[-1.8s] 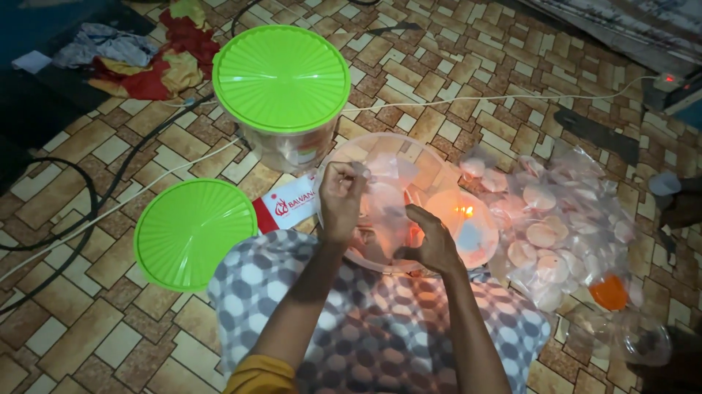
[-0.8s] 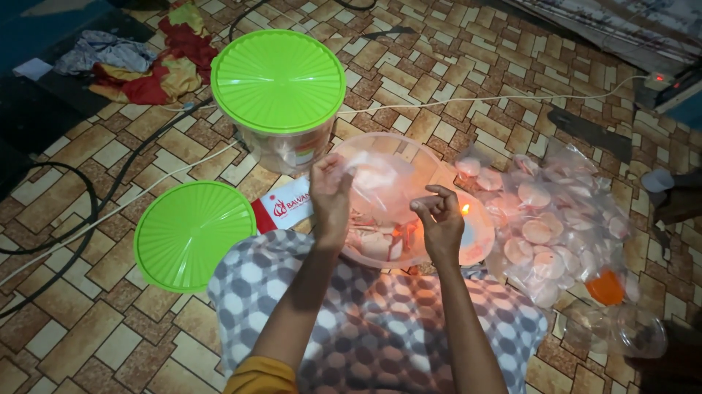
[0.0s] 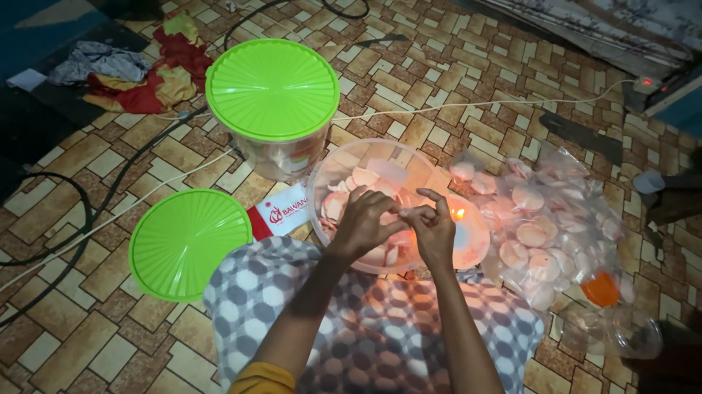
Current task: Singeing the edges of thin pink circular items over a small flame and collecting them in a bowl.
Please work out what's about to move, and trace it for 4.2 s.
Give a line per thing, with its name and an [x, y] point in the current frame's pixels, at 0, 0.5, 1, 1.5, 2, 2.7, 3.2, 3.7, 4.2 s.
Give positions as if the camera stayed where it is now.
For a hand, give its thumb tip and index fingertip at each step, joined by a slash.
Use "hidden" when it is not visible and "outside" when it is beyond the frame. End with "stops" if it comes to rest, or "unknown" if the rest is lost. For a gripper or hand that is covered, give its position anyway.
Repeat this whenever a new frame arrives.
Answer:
small clear plastic bag: [399, 206] [400, 207] [401, 210] [389, 202] [364, 192] [357, 196] [369, 208] [369, 210] [371, 217]
round pink-edged cracker: hidden hidden hidden hidden hidden hidden [410, 201] [373, 207] [372, 208]
left hand: [406, 225]/[399, 212] [390, 205]/[395, 195] [397, 217]/[402, 195] [376, 200]/[380, 194] [340, 180]/[341, 182] [338, 182]/[338, 180] [349, 191]/[346, 193] [348, 190]/[344, 196] [357, 197]/[352, 193]
right hand: [402, 212]/[420, 191] [408, 211]/[424, 190] [402, 215]/[415, 193] [398, 217]/[404, 198] [391, 219]/[389, 210] [367, 217]/[375, 190] [420, 213]/[423, 208] [380, 220]/[390, 211] [385, 219]/[387, 213]

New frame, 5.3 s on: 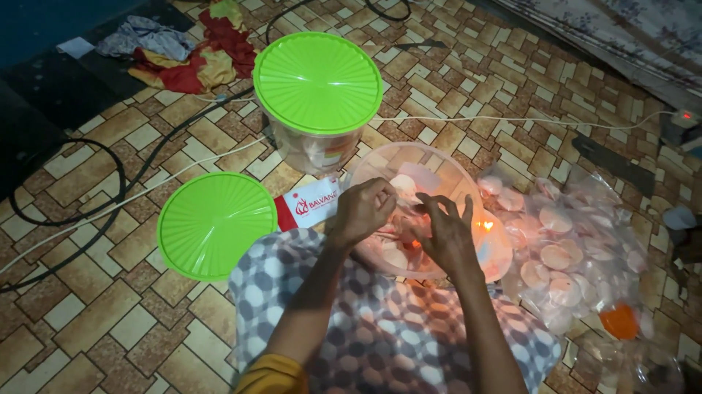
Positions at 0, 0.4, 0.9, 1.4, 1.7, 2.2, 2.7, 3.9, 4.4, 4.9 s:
small clear plastic bag: [406, 216] [411, 217] [412, 220] [418, 232] [417, 234] [409, 218] [400, 206] [406, 212] [414, 217] [415, 221]
left hand: [395, 198]/[393, 197] [395, 210]/[397, 206] [396, 210]/[407, 205] [400, 234]/[397, 228] [403, 235]/[397, 230] [395, 206]/[398, 191] [388, 192]/[392, 187] [393, 202]/[400, 200] [397, 219]/[403, 202] [400, 218]/[404, 205]
right hand: [414, 228]/[419, 192] [427, 224]/[427, 199] [436, 222]/[431, 206] [446, 231]/[442, 228] [442, 232]/[436, 229] [439, 213]/[444, 203] [423, 207]/[421, 196] [421, 199]/[412, 183] [447, 209]/[450, 205] [447, 211]/[445, 207]

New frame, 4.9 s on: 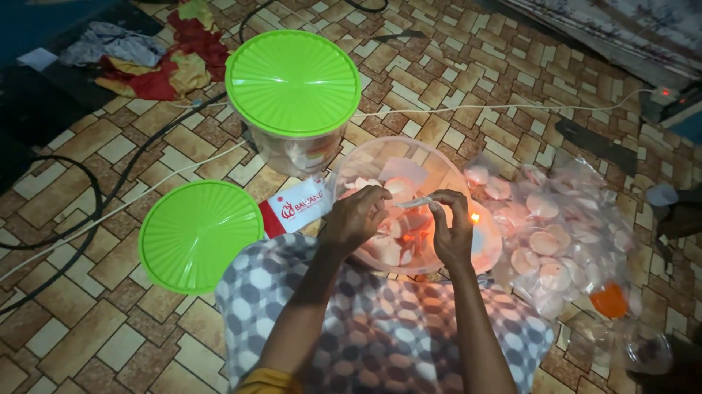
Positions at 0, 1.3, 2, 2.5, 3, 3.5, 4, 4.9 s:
right hand: [432, 204]/[430, 199] [418, 206]/[415, 199] [420, 212]/[417, 204] [424, 206]/[433, 191] [427, 204]/[425, 201] [422, 207]/[422, 202] [414, 211]/[419, 204] [427, 204]/[430, 198]

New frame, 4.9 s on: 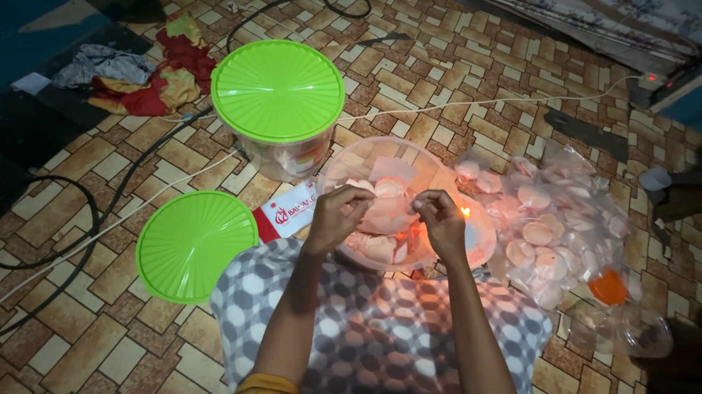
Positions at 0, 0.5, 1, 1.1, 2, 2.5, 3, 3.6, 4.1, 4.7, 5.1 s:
right hand: [416, 203]/[418, 197] [418, 204]/[417, 201] [417, 206]/[424, 198] [417, 206]/[425, 195] [419, 206]/[430, 190] [419, 206]/[428, 189] [394, 225]/[400, 200] [410, 212]/[408, 204] [420, 207]/[421, 199] [423, 206]/[417, 204] [423, 207]/[433, 197]

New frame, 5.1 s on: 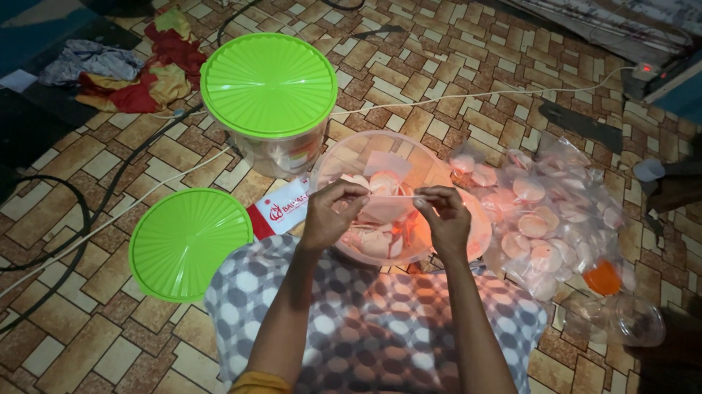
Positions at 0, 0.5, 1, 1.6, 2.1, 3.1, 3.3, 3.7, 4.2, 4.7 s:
small clear plastic bag: [386, 209] [485, 253] [516, 250] [499, 233] [486, 226] [486, 224] [487, 223] [485, 224] [478, 226] [471, 230]
left hand: [367, 200]/[368, 191] [454, 243]/[455, 233] [492, 240]/[492, 234] [481, 224]/[473, 225] [461, 221]/[457, 223] [454, 220]/[459, 221] [455, 217]/[457, 220] [458, 219]/[458, 224] [442, 231]/[449, 227] [433, 239]/[437, 230]
right hand: [416, 201]/[426, 190] [523, 259]/[563, 243] [548, 246]/[575, 234] [527, 225]/[549, 215] [520, 210]/[544, 201] [515, 209]/[542, 201] [513, 208]/[542, 201] [511, 207]/[539, 199] [506, 206]/[533, 197] [501, 205]/[527, 197]

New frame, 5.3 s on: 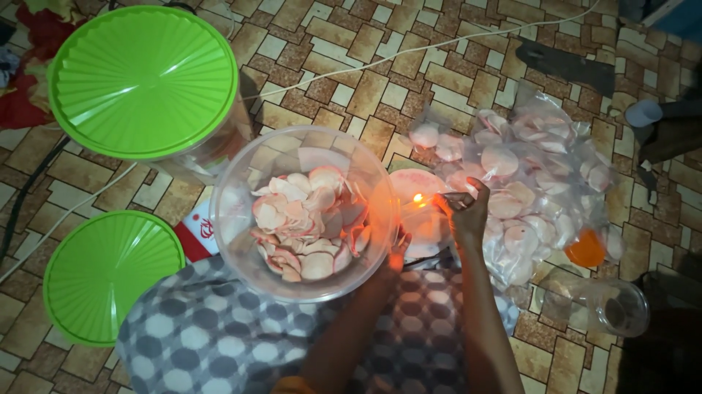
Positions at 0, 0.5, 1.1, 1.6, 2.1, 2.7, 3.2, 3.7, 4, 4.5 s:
small clear plastic bag: [420, 220] [415, 221] [415, 223] [410, 232] [410, 302] [270, 274] [276, 272] stops
left hand: [384, 235]/[391, 223] [369, 239]/[384, 224] [388, 254]/[389, 242] [371, 244]/[382, 245] [363, 322]/[364, 319] [260, 269]/[256, 271] [264, 271]/[261, 268] [271, 263]/[271, 257] [272, 265]/[269, 263] [267, 264]/[265, 263]
right hand: [438, 195]/[470, 180] [432, 195]/[461, 179] [428, 205]/[455, 183] [425, 214]/[453, 194] [466, 283]/[494, 242] [279, 264]/[272, 248] [288, 259]/[284, 254] stops

